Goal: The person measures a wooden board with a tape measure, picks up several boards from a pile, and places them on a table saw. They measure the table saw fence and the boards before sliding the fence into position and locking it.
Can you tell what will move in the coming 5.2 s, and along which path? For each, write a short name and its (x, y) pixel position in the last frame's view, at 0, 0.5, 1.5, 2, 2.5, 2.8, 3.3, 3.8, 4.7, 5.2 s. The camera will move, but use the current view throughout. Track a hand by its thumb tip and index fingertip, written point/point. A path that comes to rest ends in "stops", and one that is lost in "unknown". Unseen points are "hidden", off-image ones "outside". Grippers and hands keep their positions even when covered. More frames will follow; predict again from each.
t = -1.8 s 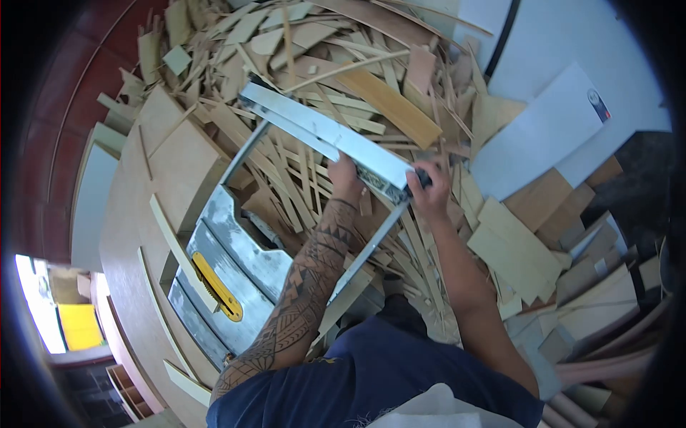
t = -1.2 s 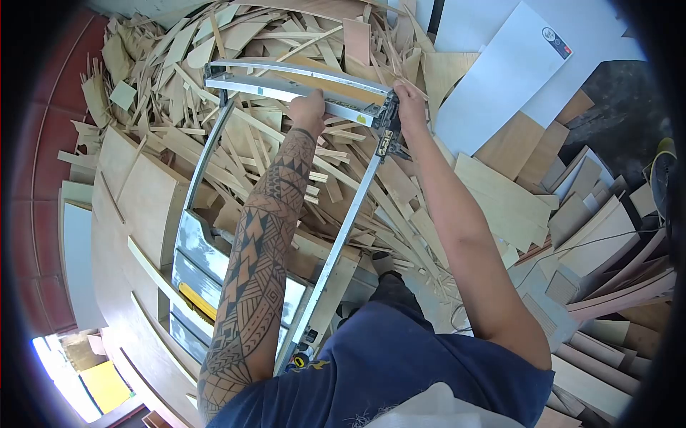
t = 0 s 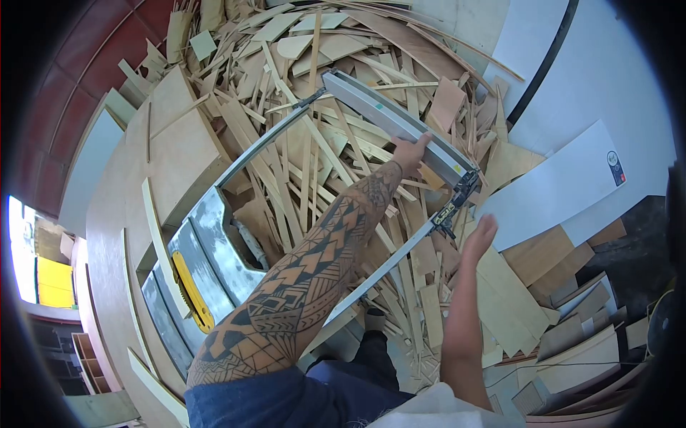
silver table saw fence: (400, 126) (393, 124) (360, 151) (360, 151) (360, 151) (360, 151) (356, 168) (347, 167) (346, 161) (346, 161)
yellow and black tape measure: (193, 370) (193, 370) (193, 370) (193, 369) (195, 369) (194, 367) (194, 367) (202, 369) (171, 378) (182, 344)
left hand: (431, 134)/(398, 139) (320, 317)/(314, 299) (234, 387)/(231, 382) (199, 372)/(185, 361) (202, 370)/(187, 361) (201, 368)/(187, 361) (202, 367)/(187, 360) (206, 374)/(204, 364) (173, 377)/(174, 374) (184, 341)/(185, 340)
right hand: (484, 212)/(492, 210) (450, 156)/(460, 157) (315, 360)/(319, 356) (285, 360)/(284, 362) (276, 363)/(274, 365) (279, 357)/(293, 349) (285, 365)/(291, 361) (285, 363)/(295, 356) (284, 276)/(284, 275) (256, 258)/(260, 257)

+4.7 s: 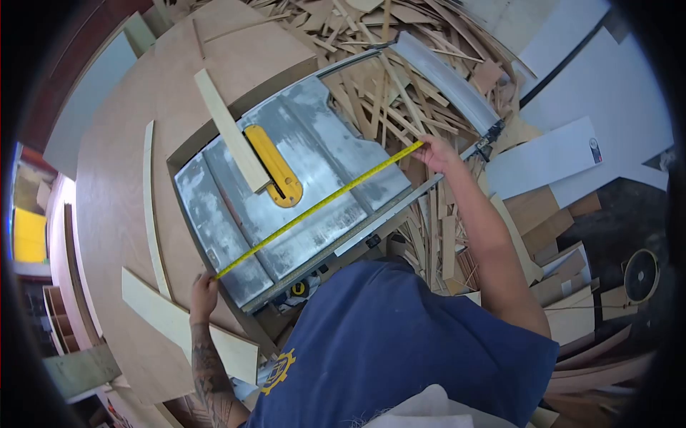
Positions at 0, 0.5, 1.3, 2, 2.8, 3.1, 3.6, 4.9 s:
silver table saw fence: (448, 81) (448, 81) (448, 81) (441, 80) (441, 85) (440, 84) (436, 85) (430, 89)
yellow and black tape measure: (209, 280) (243, 226) (245, 209) (240, 212) (234, 222) (233, 222) (228, 223) (218, 231)
left hand: (213, 277)/(214, 274) (249, 220)/(247, 221) (250, 201)/(246, 202) (246, 204)/(242, 204) (240, 216)/(236, 215) (239, 216)/(235, 215) (233, 218)/(230, 219) (224, 226)/(222, 226)
right hand: (418, 132)/(415, 133) (372, 127)/(371, 130) (361, 243)/(361, 245) (363, 240)/(361, 241) (362, 239)/(374, 234) (365, 239)/(365, 240) (365, 244)/(369, 238) (362, 243)/(364, 244)

